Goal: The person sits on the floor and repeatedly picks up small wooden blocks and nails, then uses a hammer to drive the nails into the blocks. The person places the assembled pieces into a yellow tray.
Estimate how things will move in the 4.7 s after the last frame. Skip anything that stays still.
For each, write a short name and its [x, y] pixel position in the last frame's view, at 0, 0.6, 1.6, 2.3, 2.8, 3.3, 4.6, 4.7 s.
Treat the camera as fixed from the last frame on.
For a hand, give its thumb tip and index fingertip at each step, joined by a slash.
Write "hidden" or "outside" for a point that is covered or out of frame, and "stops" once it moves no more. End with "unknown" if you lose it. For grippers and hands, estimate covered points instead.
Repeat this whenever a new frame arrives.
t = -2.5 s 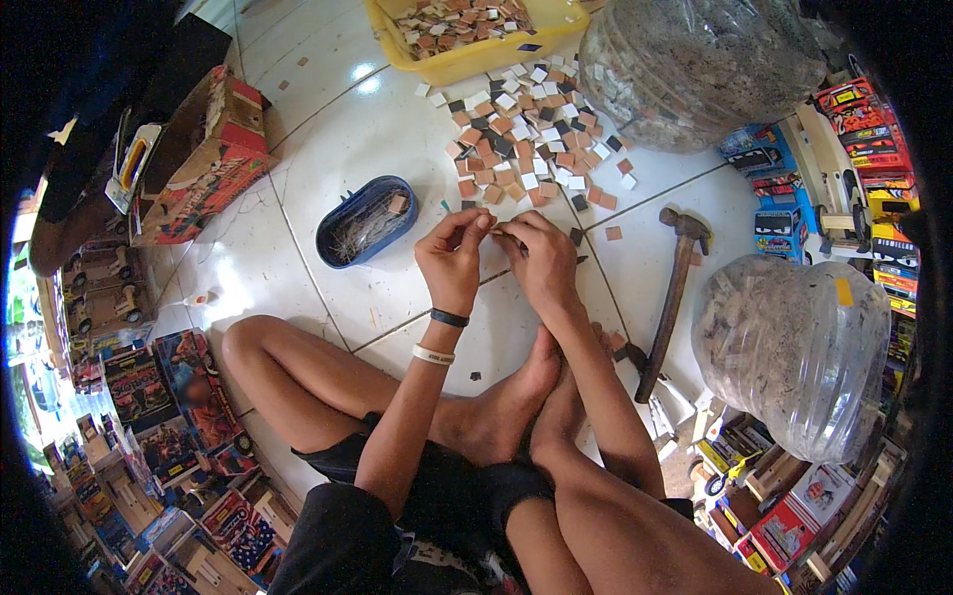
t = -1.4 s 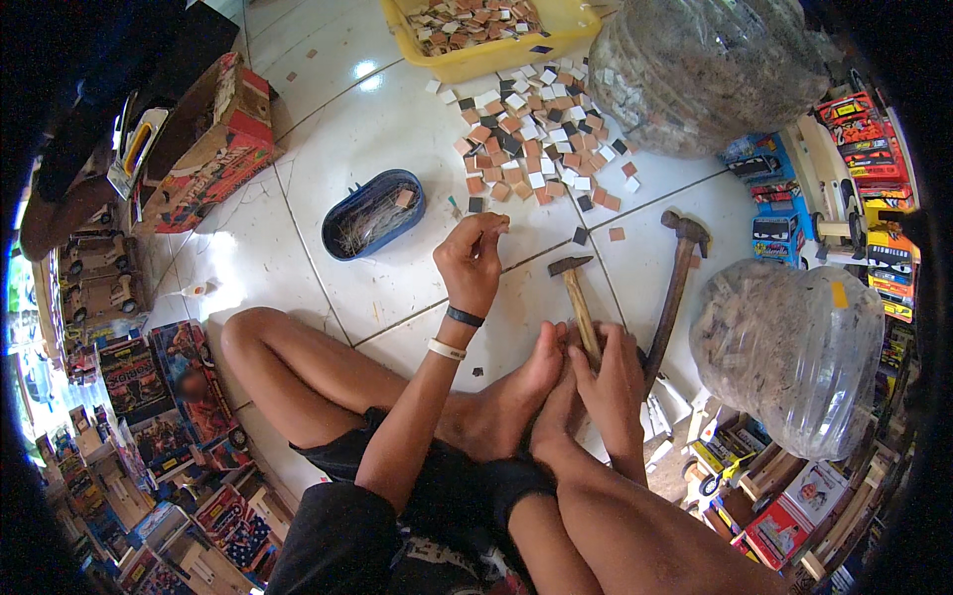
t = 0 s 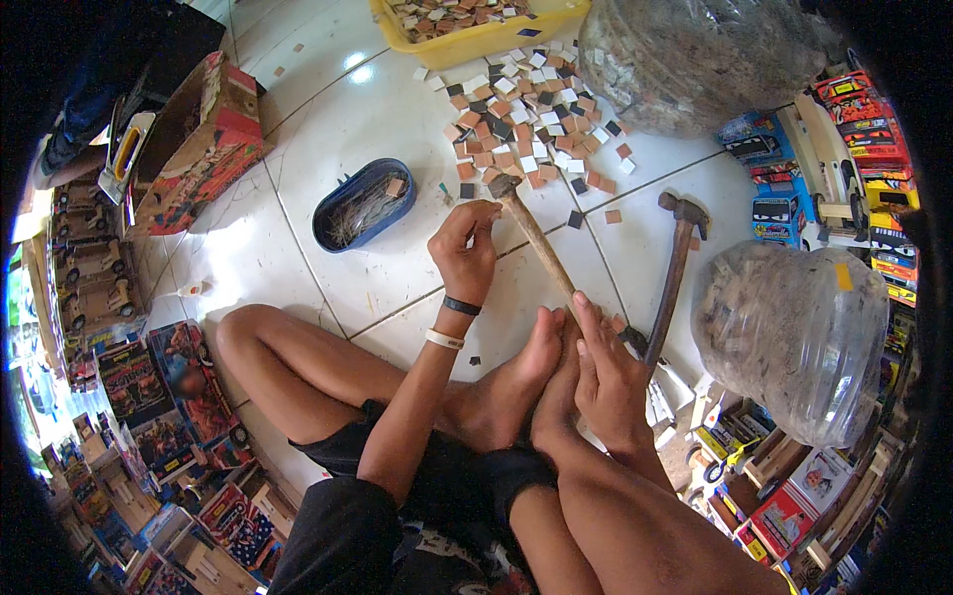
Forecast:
small hammer with light wooden handle: [555, 271] [558, 267] [581, 332] [579, 347] [579, 347] [579, 347] hidden hidden
small square wooden block: hidden hidden hidden hidden [475, 180] [503, 217] stops
thin metal nail: hidden hidden hidden hidden [378, 208] [490, 203] stops
left hand: [487, 217]/[487, 214] [487, 219]/[491, 211] [393, 18]/[386, 9] [370, 203]/[372, 196] [358, 192]/[359, 182] [484, 202]/[488, 195] stops
right hand: [583, 347]/[577, 293] [583, 341]/[579, 292] [578, 373]/[593, 316] [490, 198]/[491, 175] [477, 187]/[481, 172] [504, 222]/[511, 212] stops

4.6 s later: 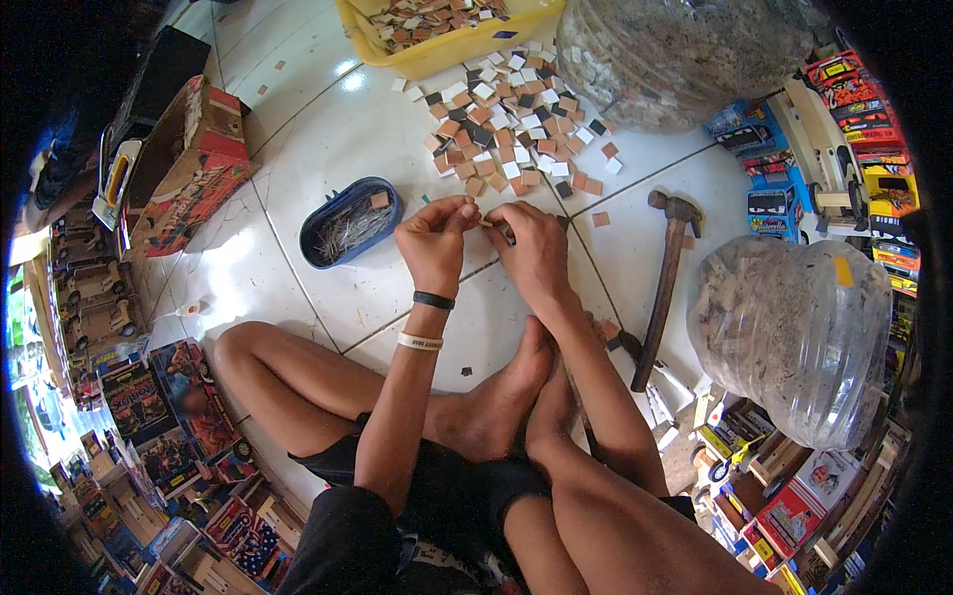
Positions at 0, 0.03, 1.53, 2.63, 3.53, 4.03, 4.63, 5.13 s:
small hammer with light wooden handle: hidden hidden [564, 333] [563, 288] [536, 287] [556, 343] stops
small square wooden block: [487, 222] [487, 222] [489, 222] [487, 224] [481, 225] [417, 67] hidden hidden
left hand: [467, 206]/[466, 202] [467, 205]/[466, 201] [480, 218]/[483, 213] [475, 225]/[480, 216] [479, 226]/[479, 219] [388, 92]/[394, 79] [334, 233]/[332, 222] [330, 231]/[328, 224]
right hand: [491, 231]/[495, 220] [491, 230]/[495, 219] [570, 374]/[592, 357] [593, 373]/[595, 327] [583, 364]/[578, 320] [575, 403]/[579, 354] [581, 336]/[581, 306] [518, 198]/[531, 174]

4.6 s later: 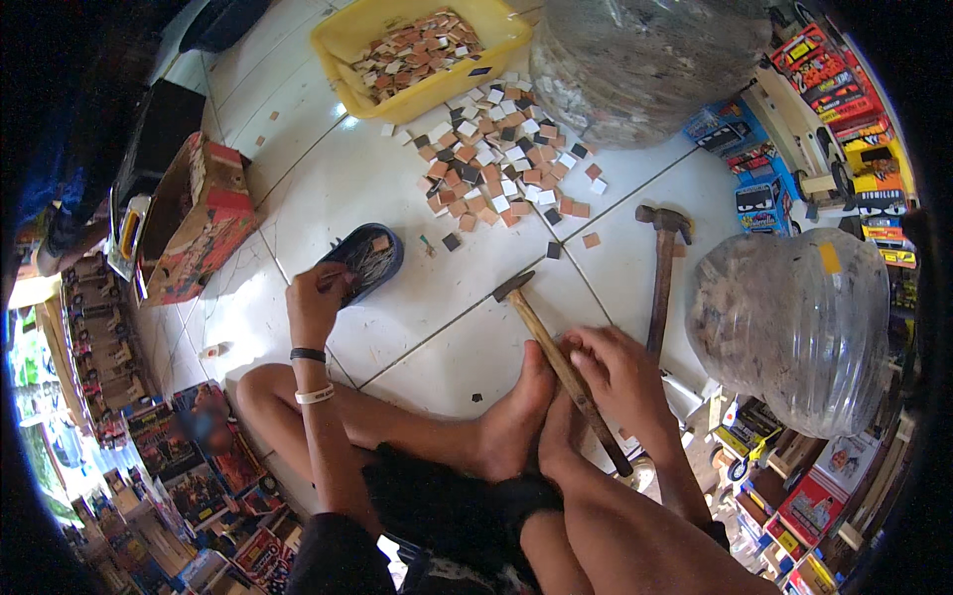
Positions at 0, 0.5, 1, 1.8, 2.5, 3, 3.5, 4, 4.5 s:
small square wooden block: hidden [517, 213] [513, 226] [481, 256] stops
thin metal nail: hidden hidden [339, 271] [459, 247] [458, 243] [474, 249] stops
left hand: [341, 276]/[339, 265] [338, 275]/[335, 268] [331, 272]/[329, 267] [451, 248]/[452, 240] [450, 238]/[454, 234] [468, 245]/[468, 238] [468, 244]/[468, 237] [467, 244]/[467, 237] [471, 254]/[471, 246]
right hand: [581, 355]/[579, 326] [511, 228]/[521, 204] [514, 234]/[519, 220] [486, 263]/[491, 254] [487, 261]/[490, 252] [487, 264]/[487, 249] [487, 263]/[488, 249] [487, 264]/[488, 249] [517, 274]/[525, 236]

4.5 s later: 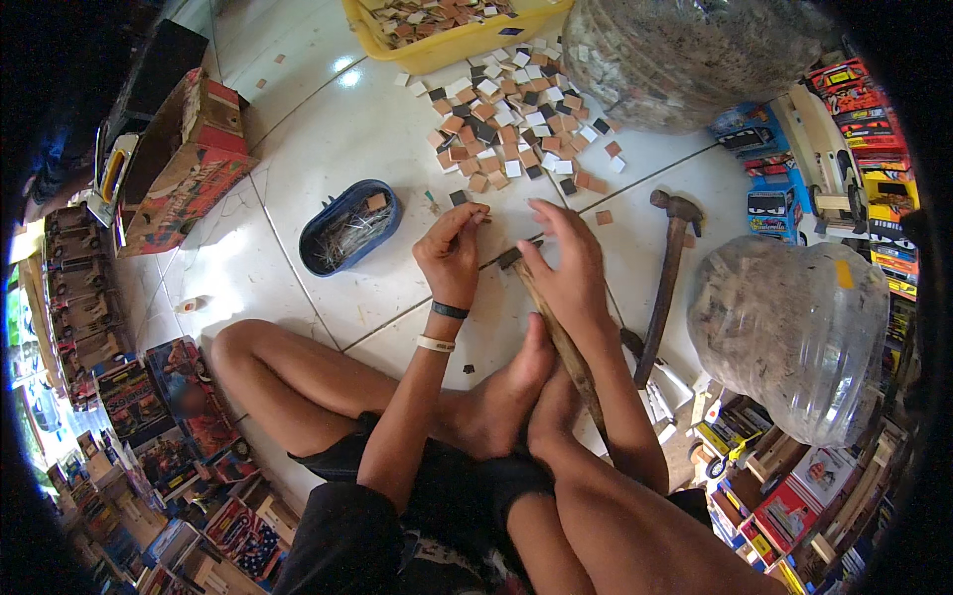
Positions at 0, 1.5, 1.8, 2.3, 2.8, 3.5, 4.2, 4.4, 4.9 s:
small hammer with light wooden handle: [563, 342] [556, 292] [553, 297] [580, 290] [581, 332] [577, 347] stops
small square wooden block: [484, 219] [485, 217] [483, 220] [481, 190] hidden hidden hidden hidden hidden
small square wooden block: hidden hidden hidden hidden hidden [457, 152] [478, 190] [489, 212] [477, 227]
thin metal nail: hidden hidden hidden hidden hidden hidden [389, 221] [434, 226] [451, 223]
left hand: [476, 217]/[478, 208] [475, 220]/[480, 208] [474, 223]/[476, 212] [468, 194]/[476, 187] [370, 129]/[360, 113] [341, 223]/[343, 222] [381, 220]/[372, 195] [425, 230]/[425, 211] [446, 219]/[449, 213]
right hand: [524, 243]/[537, 204] [599, 376]/[598, 327] [598, 386]/[594, 342] [609, 392]/[613, 345] [594, 411]/[601, 368] [466, 158]/[465, 147] [488, 187]/[482, 174] [504, 215]/[493, 196] [494, 230]/[494, 208]

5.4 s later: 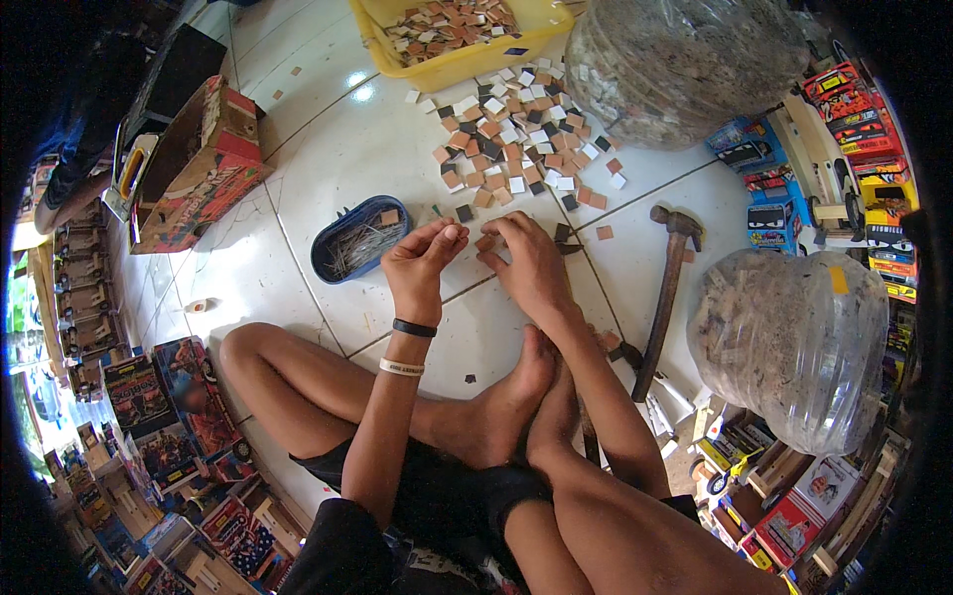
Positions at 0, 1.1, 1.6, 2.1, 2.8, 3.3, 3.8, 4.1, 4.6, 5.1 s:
small hammer with light wooden handle: [579, 361] [579, 361] [579, 361] [579, 361] [579, 361] [586, 332] [551, 293] [558, 286] [542, 301] [560, 292]
thin metal nail: [457, 229] [472, 214] [488, 220] stops
left hand: [448, 229]/[450, 222] [464, 210]/[463, 208] [481, 214]/[480, 211] [481, 215]/[481, 213] [482, 224]/[485, 222] stops
right hand: [485, 254]/[491, 230] [499, 236]/[503, 215] [496, 233]/[508, 212] [494, 231]/[507, 212] [535, 274]/[556, 243] [593, 407]/[605, 376] [587, 382]/[586, 332] [585, 376]/[591, 328] [584, 377]/[581, 329] [586, 376]/[589, 330]

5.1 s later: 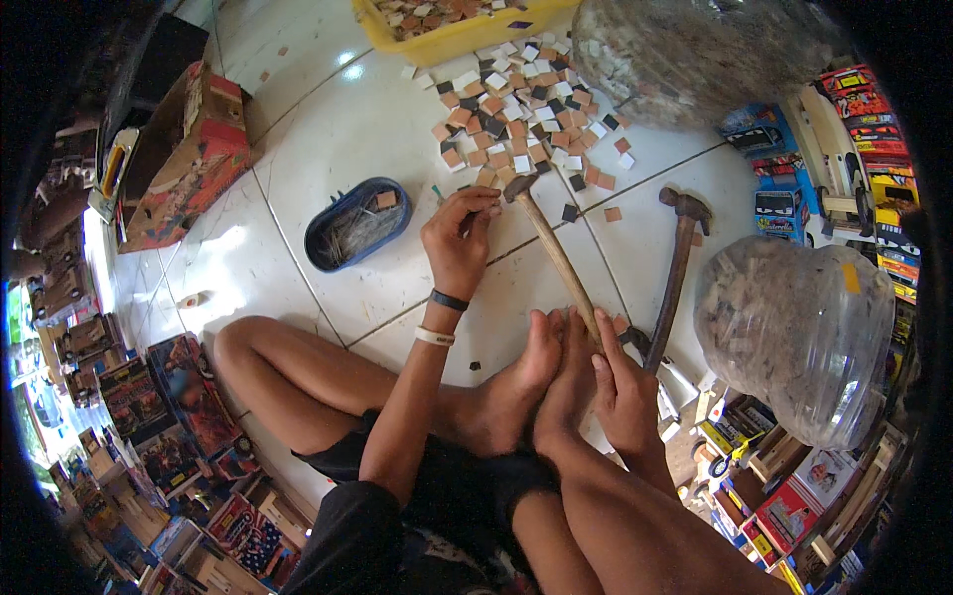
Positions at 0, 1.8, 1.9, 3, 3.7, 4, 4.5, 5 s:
small hammer with light wooden handle: [569, 277] [574, 340] stops
small square wooden block: hidden [606, 179] [601, 177] [505, 205] [502, 206] stops
thin metal nail: hidden hidden hidden [345, 217] [425, 206] [489, 195] stops
left hand: [485, 206]/[488, 200] [342, 242]/[351, 222] [344, 241]/[355, 221] [340, 224]/[337, 204] [414, 205]/[418, 193] [484, 193]/[482, 185] stops
right hand: [594, 363]/[597, 316] [598, 188]/[602, 174] [593, 187]/[598, 175] [502, 213]/[506, 201] stops

